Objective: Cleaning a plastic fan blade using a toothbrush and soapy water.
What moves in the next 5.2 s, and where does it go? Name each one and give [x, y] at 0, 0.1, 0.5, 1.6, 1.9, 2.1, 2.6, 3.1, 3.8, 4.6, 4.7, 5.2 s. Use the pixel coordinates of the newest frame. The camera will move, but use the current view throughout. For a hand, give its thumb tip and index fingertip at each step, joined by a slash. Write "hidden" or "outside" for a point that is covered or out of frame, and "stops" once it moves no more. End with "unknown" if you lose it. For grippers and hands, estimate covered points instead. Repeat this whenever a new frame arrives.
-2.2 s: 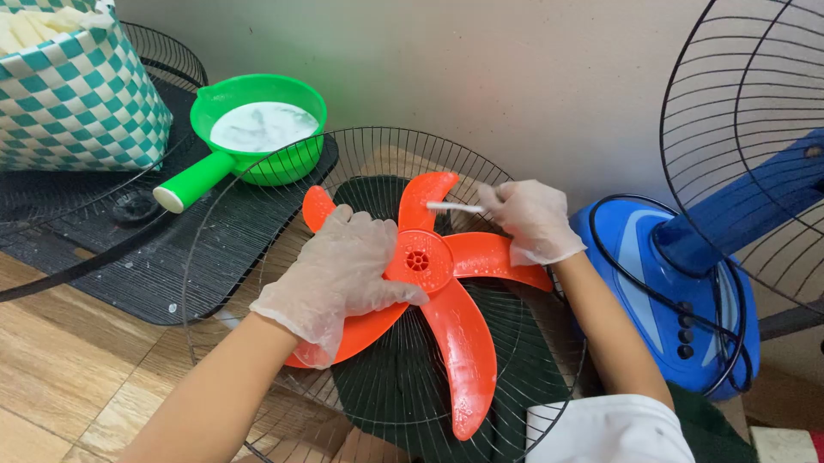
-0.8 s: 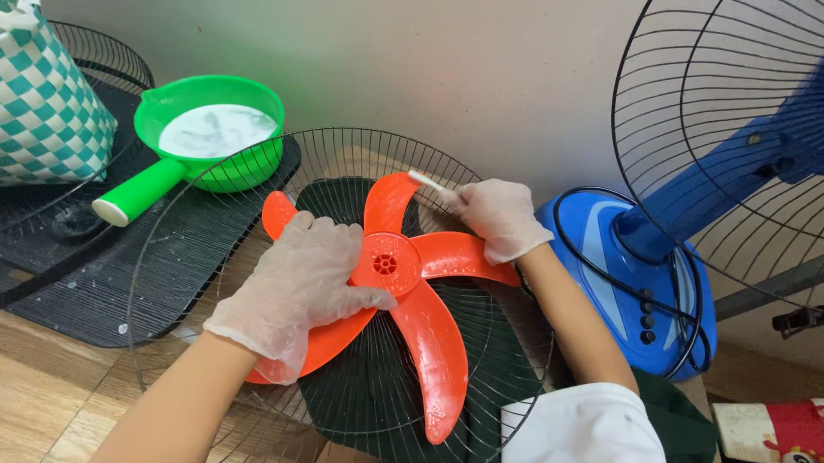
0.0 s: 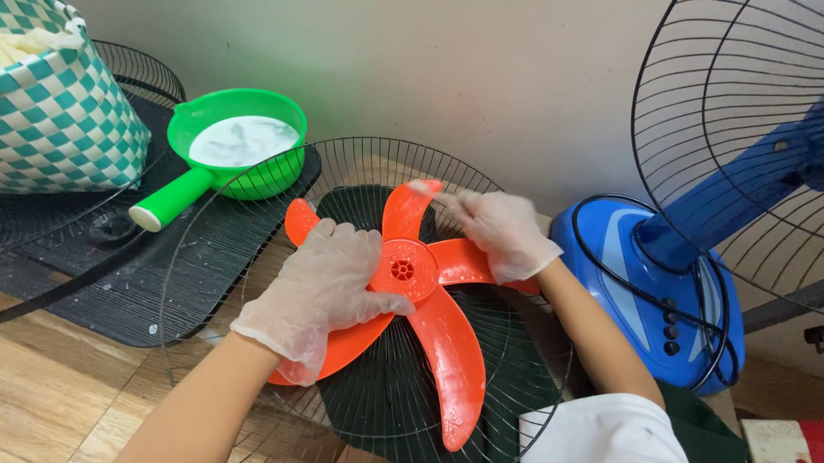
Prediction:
white toothbrush: [440, 197] [433, 205] [431, 211] [429, 206] [434, 204] [436, 203] [432, 212] [443, 200] [449, 194] [437, 206] [448, 196] [439, 206]
right hand: [453, 206]/[464, 212] [448, 205]/[449, 216] [446, 211]/[453, 223] [441, 215]/[448, 224] [444, 208]/[460, 222] [446, 202]/[454, 217] [444, 212]/[453, 222] [450, 199]/[471, 226] [457, 193]/[475, 220] [446, 206]/[469, 230] [455, 194]/[473, 220] [448, 206]/[473, 229]

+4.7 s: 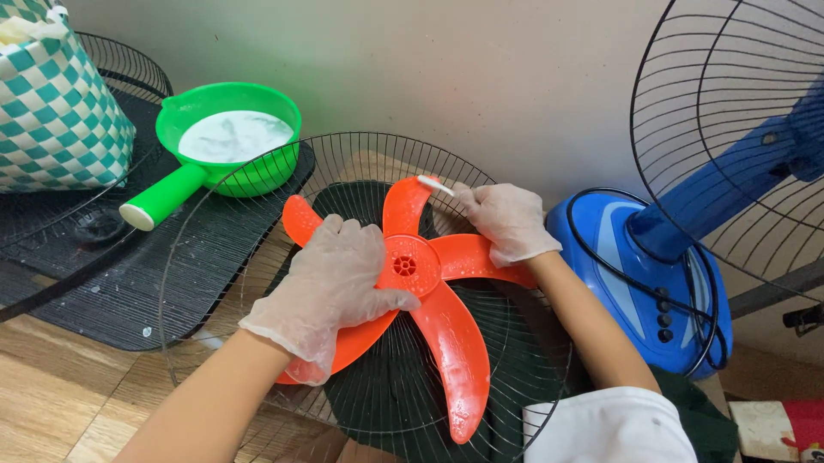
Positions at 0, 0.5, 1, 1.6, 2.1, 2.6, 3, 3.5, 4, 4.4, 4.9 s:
white toothbrush: [448, 192] [439, 202] [454, 188] [443, 194] [445, 190] [442, 185] [444, 186] [438, 188] [424, 215] [425, 230] [436, 213]
right hand: [456, 190]/[472, 215] [448, 201]/[472, 224] [464, 187]/[480, 210] [458, 193]/[465, 195] [464, 198]/[461, 191] [464, 195]/[459, 188] [466, 196]/[461, 190] [457, 196]/[453, 194] [453, 223]/[437, 215] [446, 227]/[437, 231] [461, 206]/[453, 207]

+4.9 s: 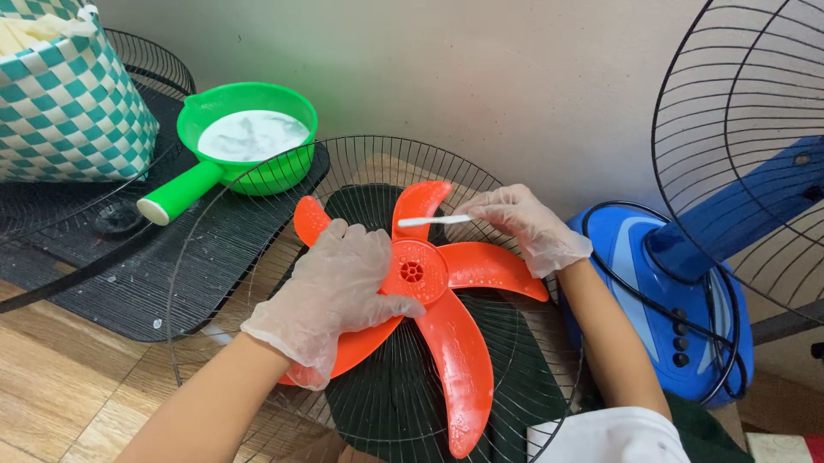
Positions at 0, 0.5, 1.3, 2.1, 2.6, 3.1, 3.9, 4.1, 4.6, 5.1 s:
white toothbrush: [447, 220] [448, 219] [451, 205] [469, 195] [459, 199] [455, 199] [458, 210] [455, 218] [459, 222] [459, 214]
right hand: [472, 213]/[464, 214] [474, 214]/[468, 218] [478, 209]/[472, 208] [489, 198]/[491, 200] [480, 203]/[480, 203] [481, 201]/[478, 200] [487, 209]/[483, 212] [488, 214]/[480, 210] [489, 212]/[483, 210] [489, 205]/[491, 206]

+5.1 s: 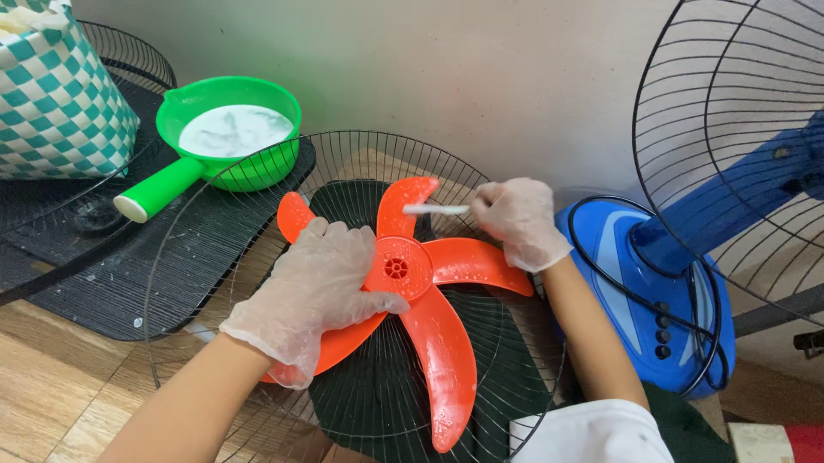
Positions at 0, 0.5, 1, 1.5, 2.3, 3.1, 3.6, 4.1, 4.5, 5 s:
white toothbrush: [448, 210] [446, 213] [440, 230] [450, 208] [440, 224] [438, 206] [428, 219] [442, 203] [437, 198] [426, 201]
right hand: [478, 200]/[480, 201] [476, 206]/[475, 205] [470, 228]/[457, 226] [482, 207]/[472, 213] [451, 224]/[455, 225] [447, 206]/[458, 210] [439, 220]/[444, 227] [452, 207]/[472, 223] [447, 202]/[462, 219] [433, 206]/[454, 221]

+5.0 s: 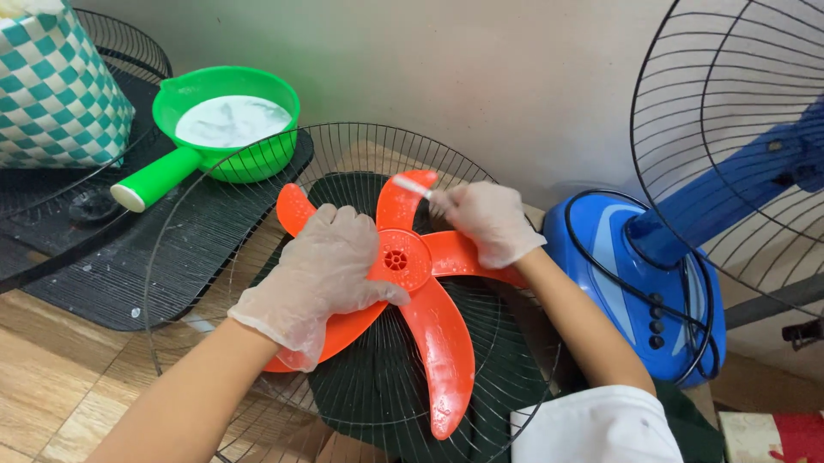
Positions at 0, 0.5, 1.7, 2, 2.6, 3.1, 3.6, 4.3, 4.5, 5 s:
white toothbrush: [426, 193] [427, 191] [416, 225] [414, 219] [419, 209] [454, 153] [466, 138] [428, 217] [434, 196] [475, 172]
left hand: [401, 304]/[353, 252] [402, 305]/[354, 252] [402, 307]/[351, 254] [400, 305]/[351, 248] [401, 307]/[350, 252] [399, 305]/[350, 258] [407, 293]/[385, 183] [345, 210]/[318, 172] [370, 234]/[348, 187] [409, 318]/[438, 232]
right hand: [434, 198]/[454, 213] [435, 198]/[451, 210] [430, 226]/[441, 229] [425, 221]/[439, 225] [429, 201]/[444, 216] [468, 160]/[466, 177] [483, 147]/[480, 178] [440, 203]/[450, 220] [448, 184]/[463, 208] [497, 159]/[502, 188]

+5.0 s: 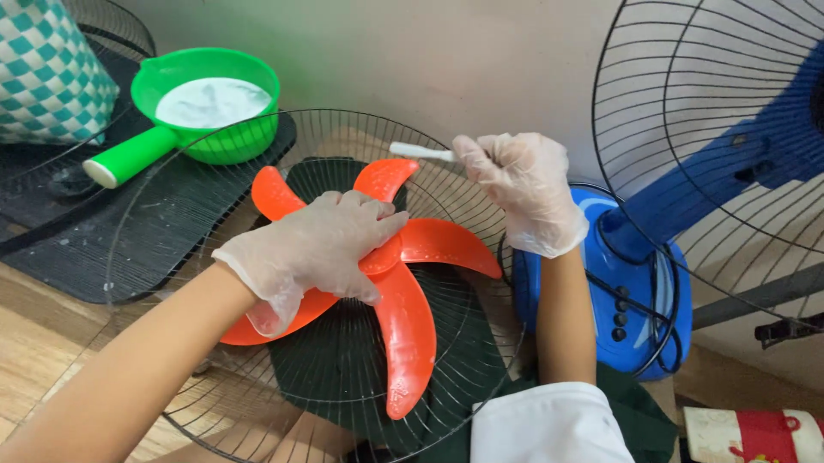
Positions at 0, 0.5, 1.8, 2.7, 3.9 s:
white toothbrush: [438, 154] [464, 143] [459, 171] [427, 182] [422, 190]
left hand: [367, 300]/[403, 215] [366, 289]/[371, 224] [412, 276]/[347, 235] [414, 277]/[343, 238] [407, 282]/[335, 253]
right hand: [459, 142]/[466, 173] [489, 131]/[498, 171] [472, 162]/[485, 182] [439, 181]/[452, 202] [434, 188]/[451, 203]

